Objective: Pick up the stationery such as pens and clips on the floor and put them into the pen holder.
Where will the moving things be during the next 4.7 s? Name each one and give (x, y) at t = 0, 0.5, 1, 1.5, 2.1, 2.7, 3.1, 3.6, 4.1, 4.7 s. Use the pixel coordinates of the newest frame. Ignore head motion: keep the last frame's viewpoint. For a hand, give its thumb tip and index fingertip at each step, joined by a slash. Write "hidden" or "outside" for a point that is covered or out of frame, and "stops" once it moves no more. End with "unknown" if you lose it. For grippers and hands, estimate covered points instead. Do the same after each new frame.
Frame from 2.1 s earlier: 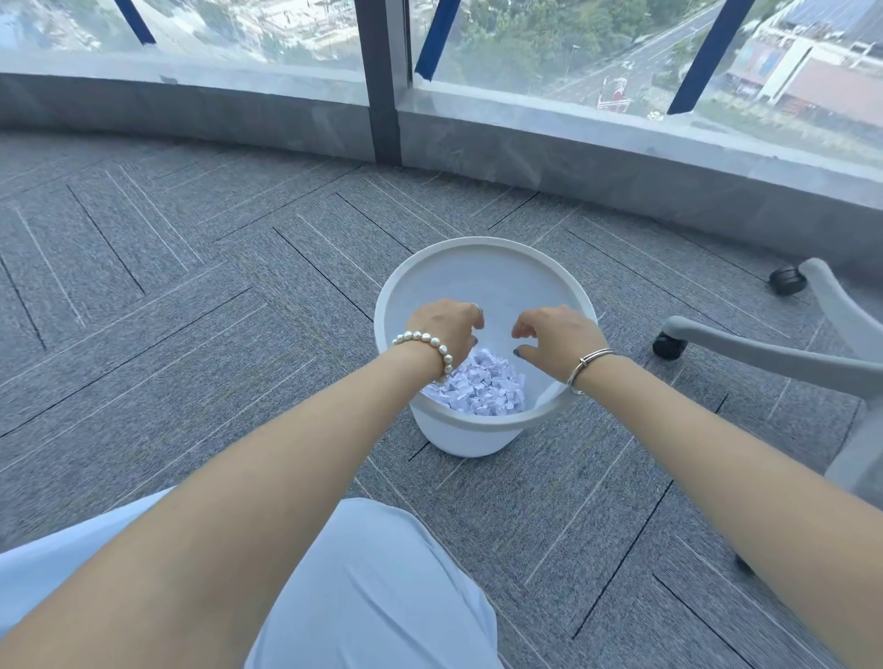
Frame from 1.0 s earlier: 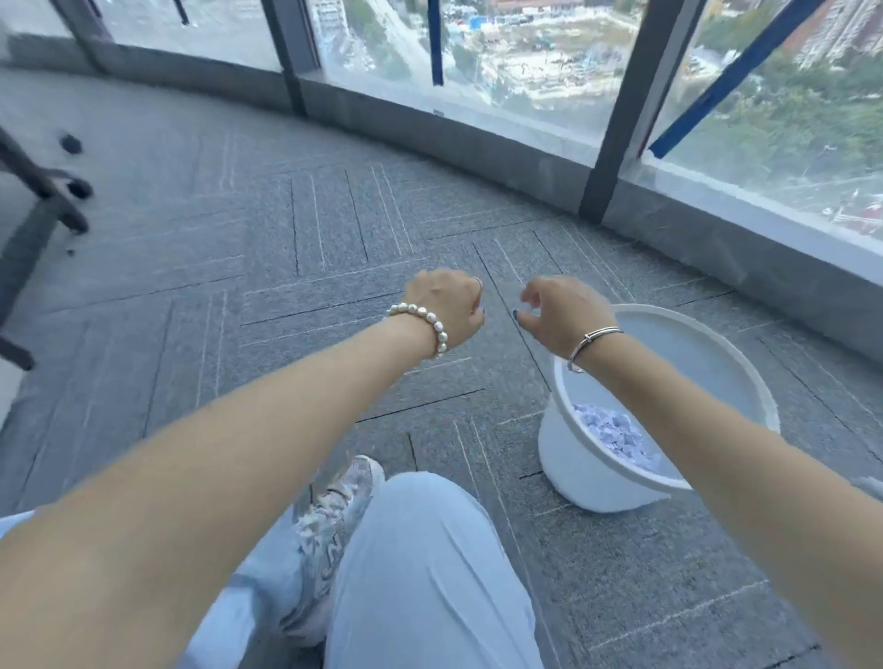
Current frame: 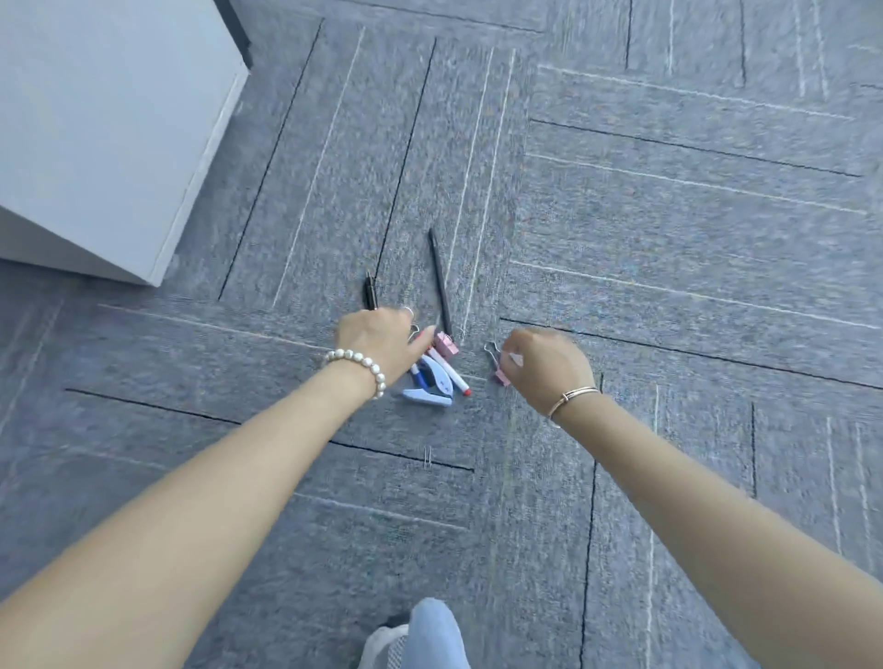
black click pen: (370, 294) (370, 294) (325, 268) (366, 271) (372, 299) (334, 275) (340, 322) (305, 329) (311, 330) (314, 341)
thin black pencil: (440, 281) (440, 281) (394, 242) (369, 294) (377, 302) (337, 274) (349, 319) (312, 323) (323, 329) (329, 334)
white marker with blue cap: (417, 375) (417, 375) (417, 375) (417, 375) (409, 362) (385, 380) (366, 395) (322, 410) hidden hidden
white marker with red cap: (451, 374) (451, 374) (451, 374) (451, 374) (451, 374) (437, 362) (400, 336) (331, 368) (330, 361) (329, 352)
pink binder clip: (343, 361) (343, 361) (343, 361) (343, 361) (343, 361) (343, 361) (343, 361) (343, 361) (333, 346) (338, 352)
pink binder clip: (446, 345) (446, 345) (446, 345) (446, 345) (446, 345) (446, 345) (445, 336) (444, 325) (454, 296) hidden
left hand: (434, 321)/(395, 332) (387, 301)/(349, 294) (328, 235)/(332, 247) (388, 271)/(376, 269) (396, 322)/(374, 336) (346, 279)/(330, 292) (369, 313)/(370, 336) (329, 330)/(336, 355) (345, 341)/(310, 356) (348, 349)/(324, 370)
right hand: (507, 346)/(507, 348) (449, 297)/(464, 296) (386, 255)/(399, 258) (418, 316)/(430, 328) (438, 338)/(448, 333) (449, 370)/(464, 362) (412, 351)/(421, 351) (426, 327)/(421, 298) (441, 302)/(446, 296) (395, 340)/(407, 331)

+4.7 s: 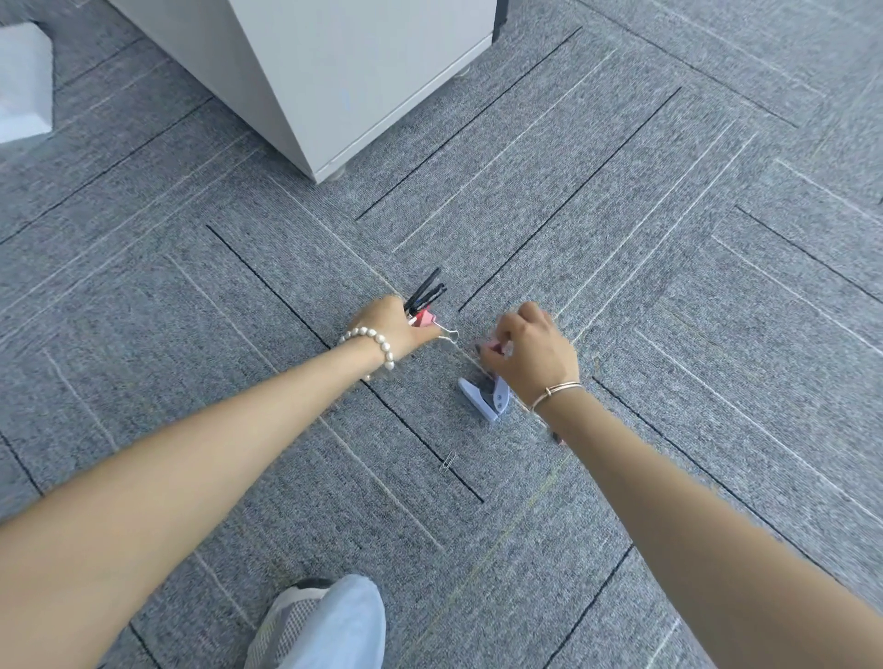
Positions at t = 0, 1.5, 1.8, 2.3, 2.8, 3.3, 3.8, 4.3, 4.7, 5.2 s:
black click pen: (418, 297) (541, 332) (475, 370) (449, 399) (457, 395) (461, 402) (448, 396) (458, 428) (454, 351) (483, 367)
thin black pencil: (428, 301) (552, 330) (485, 367) (458, 398) hidden hidden hidden hidden hidden (495, 359)
white marker with red cap: (419, 316) (537, 343) (467, 384) (438, 414) (447, 411) (451, 418) (438, 413) (447, 443) (453, 382) (478, 391)
pink binder clip: (490, 348) (596, 388) hidden hidden hidden hidden hidden hidden hidden hidden
pink binder clip: (557, 437) (557, 437) (571, 436) (579, 442) (578, 439) (579, 428) (573, 425) (553, 432) (518, 455) (515, 462)
left hand: (437, 323)/(407, 329) (561, 355)/(525, 364) (494, 400)/(457, 401) (462, 423)/(442, 419) (468, 422)/(449, 420) (471, 423)/(455, 424) (459, 420)/(449, 415) (457, 455)/(451, 451) (495, 393)/(485, 395) (510, 416)/(503, 411)
right hand: (483, 340)/(499, 337) (581, 401)/(585, 396) (561, 449)/(564, 400) (571, 449)/(577, 429) (572, 442)/(567, 421) (577, 437)/(573, 414) (555, 421)/(561, 374) (545, 420)/(552, 388) (508, 446)/(502, 394) (510, 444)/(506, 431)

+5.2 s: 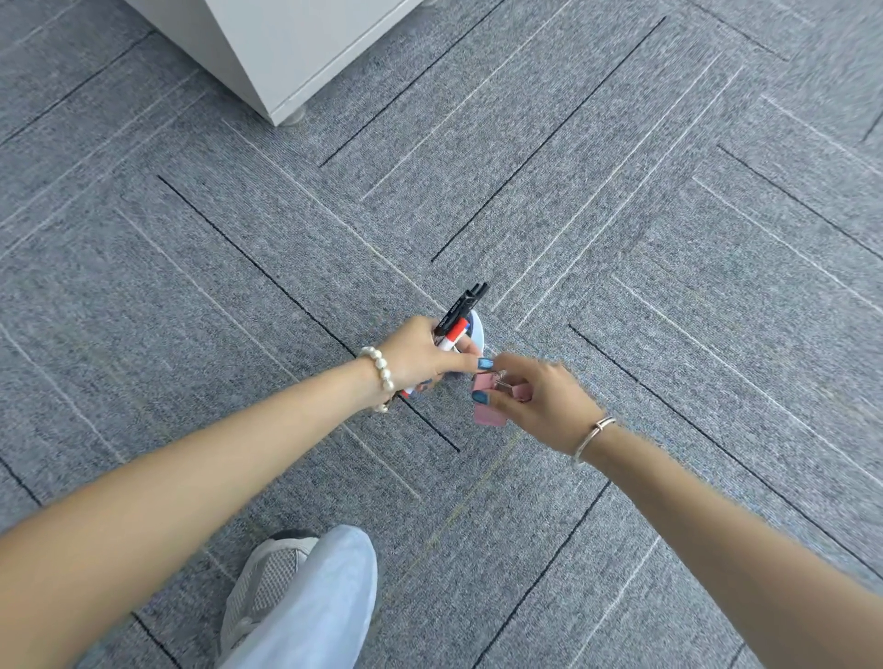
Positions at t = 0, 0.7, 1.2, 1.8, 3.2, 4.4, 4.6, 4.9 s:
black click pen: (454, 314) (483, 330) (492, 332) hidden hidden hidden hidden hidden
thin black pencil: (466, 306) (476, 321) hidden hidden hidden hidden hidden hidden
light blue stapler: (473, 335) (480, 348) (491, 346) hidden hidden hidden hidden hidden
pink binder clip: (490, 411) (531, 391) (544, 352) hidden hidden hidden hidden hidden
left hand: (483, 364)/(476, 359) (506, 357)/(461, 325) (510, 343)/(483, 318) unknown
right hand: (483, 393)/(480, 380) (525, 361)/(522, 350) (541, 318)/(539, 306) unknown

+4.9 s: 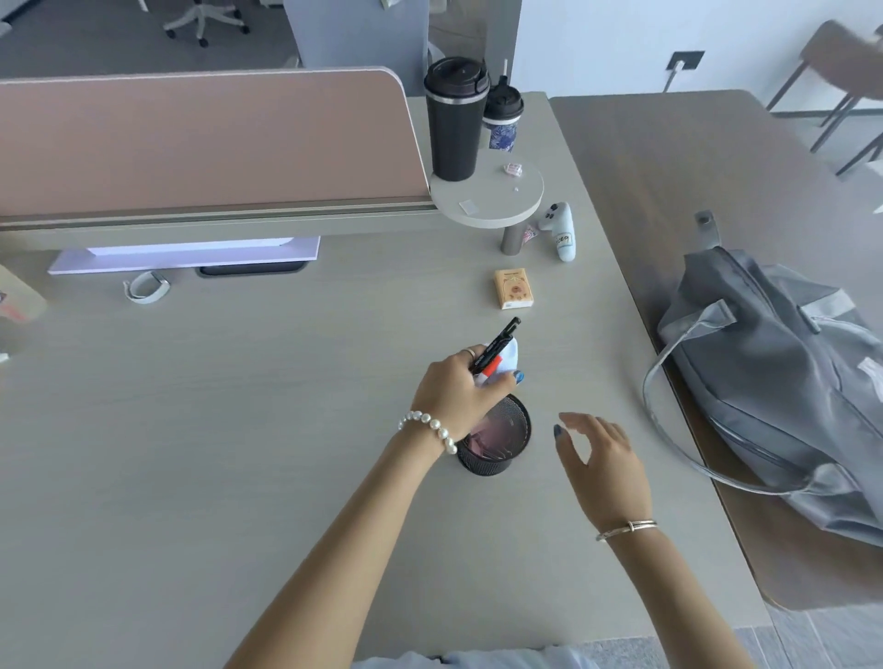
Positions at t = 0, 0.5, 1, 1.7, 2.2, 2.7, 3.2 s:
black click pen: (488, 355) (491, 352) (474, 366) (484, 379) (516, 408) stops
thin black pencil: hidden hidden hidden (474, 364) (502, 397) stops
white marker with red cap: (487, 370) (500, 364) (481, 377) (507, 421) (517, 424) stops
light blue stapler: (505, 360) (513, 368) (496, 440) stops
left hand: (513, 371)/(479, 387) (526, 365)/(497, 389) (505, 361)/(504, 375) (500, 373)/(520, 374) (516, 412)/(498, 359) (486, 414)/(480, 374) (472, 436)/(463, 434)
right hand: (560, 432)/(560, 420) (607, 524)/(603, 513) (600, 523)/(595, 514) (593, 533)/(585, 528) (581, 525)/(574, 518) (579, 515)/(570, 507) (551, 495)/(545, 488)

